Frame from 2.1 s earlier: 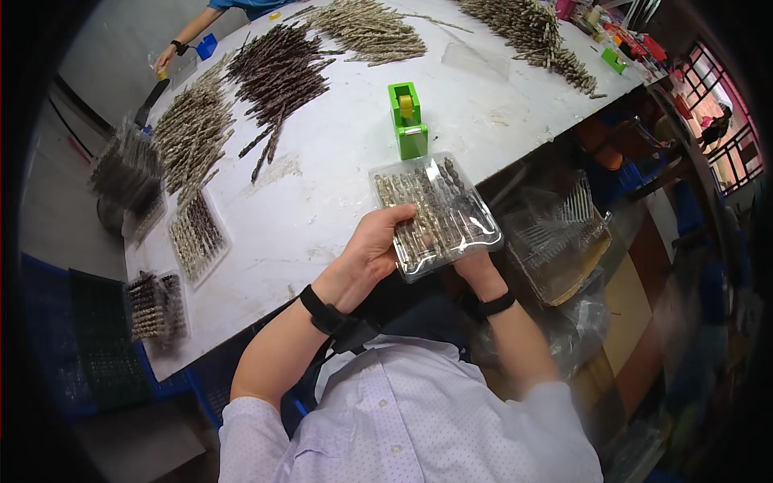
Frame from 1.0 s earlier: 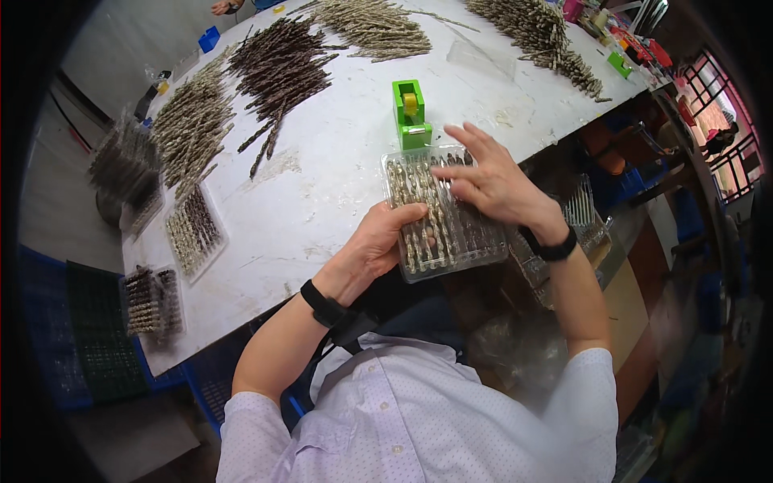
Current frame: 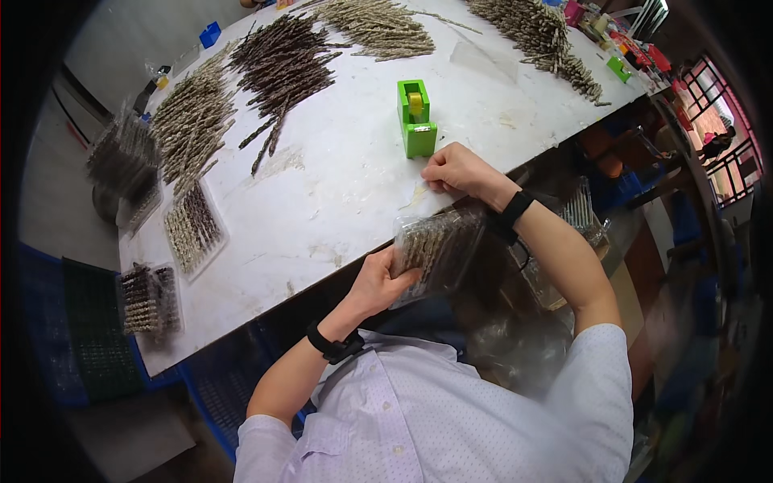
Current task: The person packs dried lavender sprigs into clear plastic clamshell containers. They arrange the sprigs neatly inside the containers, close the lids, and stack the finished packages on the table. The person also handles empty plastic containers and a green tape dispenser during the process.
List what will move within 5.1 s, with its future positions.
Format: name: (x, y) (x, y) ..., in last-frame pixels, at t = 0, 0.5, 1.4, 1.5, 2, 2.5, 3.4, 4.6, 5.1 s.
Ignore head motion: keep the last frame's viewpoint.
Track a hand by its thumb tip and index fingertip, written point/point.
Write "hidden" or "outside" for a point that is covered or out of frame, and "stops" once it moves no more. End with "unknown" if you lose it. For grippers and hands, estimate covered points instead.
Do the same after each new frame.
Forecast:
clear plastic package of light and dark twisted sticks: (437, 254) (452, 314) (401, 306) (404, 302) (388, 279) (387, 283) (361, 255) (319, 215) (216, 158)
left hand: (419, 273)/(417, 261) (415, 325)/(431, 311) (388, 326)/(398, 315) (380, 314)/(391, 303) (373, 287)/(377, 266) (369, 282)/(375, 263) (345, 254)/(350, 235) (300, 219)/(304, 204) (211, 186)/(217, 176)
right hand: (423, 174)/(431, 181) (432, 278)/(439, 276) (423, 283)/(400, 239) (455, 296)/(423, 239) (411, 231)/(403, 195) (380, 217)/(396, 206) (376, 242)/(367, 185) (392, 235)/(385, 211) (360, 186)/(351, 166)

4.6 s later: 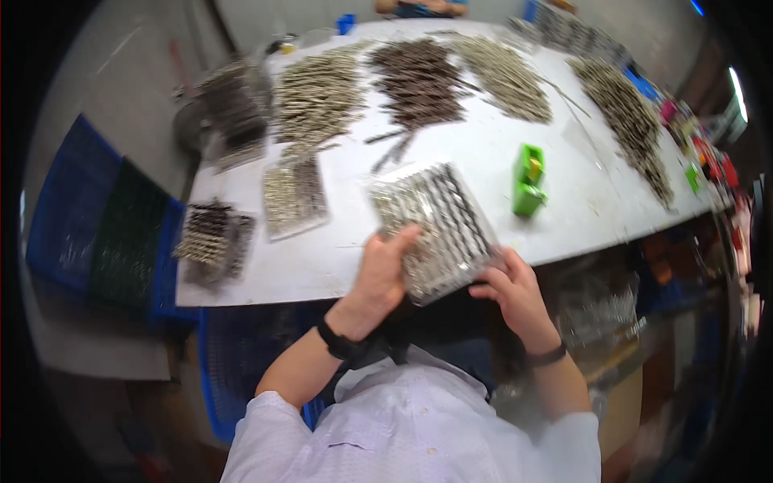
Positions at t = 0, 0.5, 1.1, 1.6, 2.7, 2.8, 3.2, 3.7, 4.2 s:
clear plastic package of light and dark twisted sticks: (435, 232) (379, 145) (224, 64) (230, 60) (225, 70) stops
clear plastic tray of light and dark twisted sticks: (294, 197) (294, 197) (294, 197) (294, 197) (294, 197) (294, 197) (294, 197) (297, 191) (329, 220)
left hand: (417, 229)/(421, 217) (356, 166)/(355, 159) (221, 65)/(222, 74) (220, 60)/(219, 79) (234, 67)/(214, 53) (234, 66)/(215, 51) (250, 127)/(259, 91) (332, 233)/(315, 200) (380, 283)/(365, 243)
right hand: (487, 271)/(484, 249) (478, 221)/(472, 201) (486, 241)/(487, 236) (484, 242)/(485, 238) (472, 241)/(476, 236) (472, 241)/(476, 236) (578, 179)/(576, 177) (616, 169)/(617, 170) (565, 194)/(562, 211)

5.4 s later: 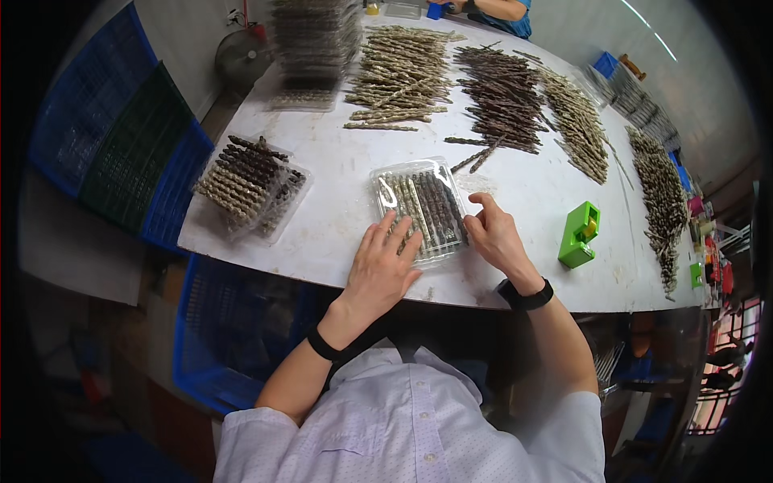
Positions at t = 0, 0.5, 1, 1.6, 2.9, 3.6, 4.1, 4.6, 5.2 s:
clear plastic tray of light and dark twisted sticks: (419, 214) (423, 211) (422, 208) (422, 231) (493, 301) (536, 328) (556, 323) (549, 319) (561, 323)
clear plastic lid: (419, 208) (422, 207) (422, 204) (422, 229) (505, 303) (541, 330) (561, 325) (554, 321) (566, 324)
left hand: (415, 271)/(419, 234) (417, 266)/(429, 229) (417, 262)/(428, 233) (409, 297)/(421, 266) (482, 306)/(485, 291) (529, 319)/(532, 314) (550, 310)/(555, 312) (545, 310)/(549, 311) (553, 315)/(555, 312)
right hand: (471, 218)/(473, 201) (474, 213)/(472, 194) (475, 213)/(473, 201) (465, 247)/(475, 253) (599, 257)/(591, 255) (579, 357)/(574, 367) (526, 411)/(521, 414) (541, 328)/(548, 312) (598, 332)/(593, 327)

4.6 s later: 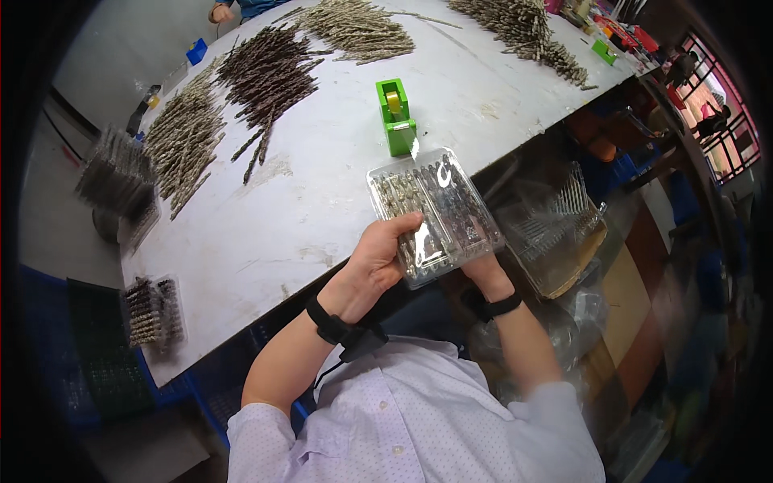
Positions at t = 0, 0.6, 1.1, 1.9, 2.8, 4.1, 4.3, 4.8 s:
clear plastic tray of light and dark twisted sticks: (435, 217) (440, 214) (427, 214) (427, 254) (430, 322) (86, 181) (97, 162) (88, 182)
clear plastic lid: (435, 217) (440, 214) (427, 214) (427, 254) (430, 322) (84, 178) (96, 159) (87, 179)
left hand: (418, 214)/(429, 210) (424, 215)/(433, 207) (416, 216)/(423, 203) (419, 271)/(420, 263) (415, 334)/(427, 319) (79, 176)/(83, 186) (88, 163)/(93, 167) (77, 188)/(80, 190)
right hand: (442, 228)/(439, 208) (504, 186)/(496, 184) (434, 185)/(421, 167) (407, 166)/(412, 173) (404, 283)/(404, 264) (417, 190)/(419, 187) (419, 193)/(423, 190) (422, 196)/(424, 194)

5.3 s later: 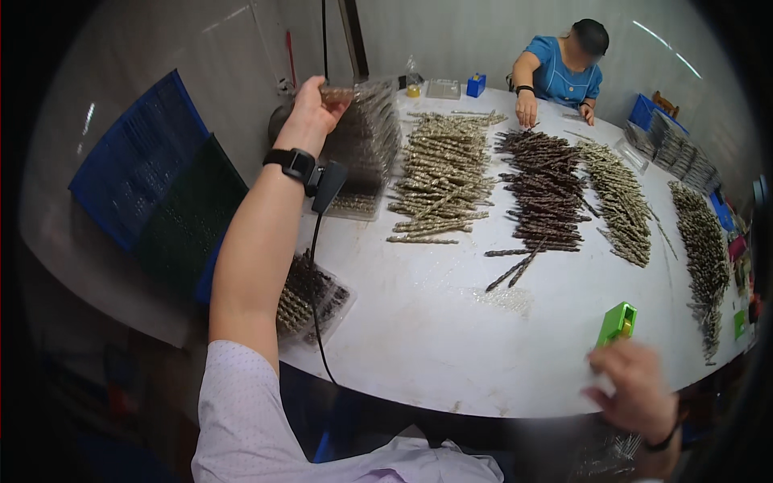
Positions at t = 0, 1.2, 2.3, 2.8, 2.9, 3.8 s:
clear plastic tray of light and dark twisted sticks: (350, 93) (326, 70) (336, 94) (343, 97) (342, 99) (285, 162)
clear plastic lid: (350, 89) (325, 66) (335, 91) (342, 94) (341, 97) (284, 158)
left hand: (311, 76)/(318, 87) (369, 137)/(364, 100) (350, 132)/(352, 102) (345, 129)/(343, 92) (338, 125)/(335, 87) (261, 449)/(249, 425)
right hand: (582, 389)/(588, 361) (365, 67)/(375, 57) (379, 82)/(381, 82) (394, 84)/(383, 82) (391, 76)/(381, 75) (435, 398)/(414, 388)

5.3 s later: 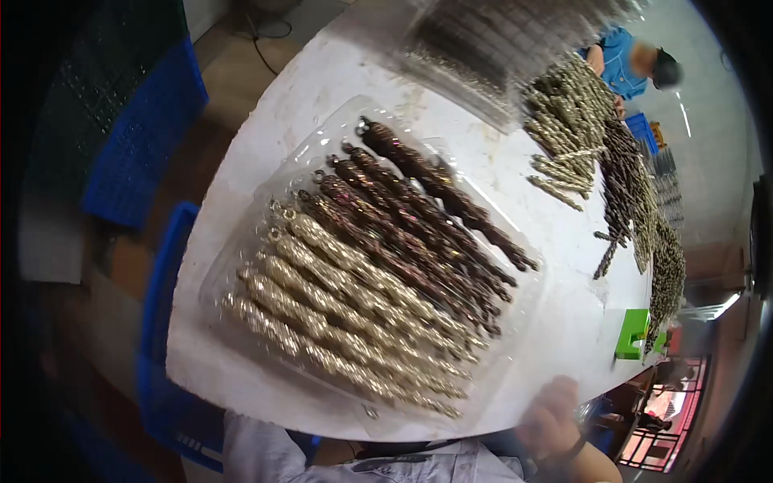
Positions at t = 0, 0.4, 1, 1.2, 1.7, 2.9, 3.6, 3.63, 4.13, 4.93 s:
stack of empty clear plastic lids: hidden (258, 338) (206, 369) (209, 409) (574, 436) (560, 372) (570, 379) (567, 380) (547, 378) (561, 391)
clear plastic lid: hidden hidden hidden hidden hidden (632, 423) (645, 342) stops
clear plastic lid: hidden hidden hidden hidden hidden hidden hidden hidden (585, 416) (648, 344)
left hand: (267, 279)/(264, 276) (236, 334)/(227, 326) (215, 400)/(207, 392) (212, 427)/(206, 418) outside (550, 419)/(551, 401) (551, 433)/(553, 407) (552, 434)/(553, 408) (536, 425)/(536, 405) (552, 445)/(548, 424)
right hand: (517, 424)/(534, 411) (512, 408)/(527, 400) (514, 396)/(529, 392) (514, 398)/(528, 395) outside (605, 427)/(601, 428) (572, 422)/(570, 415) (568, 424)/(564, 418) (577, 421)/(566, 427) (566, 431)/(557, 426)

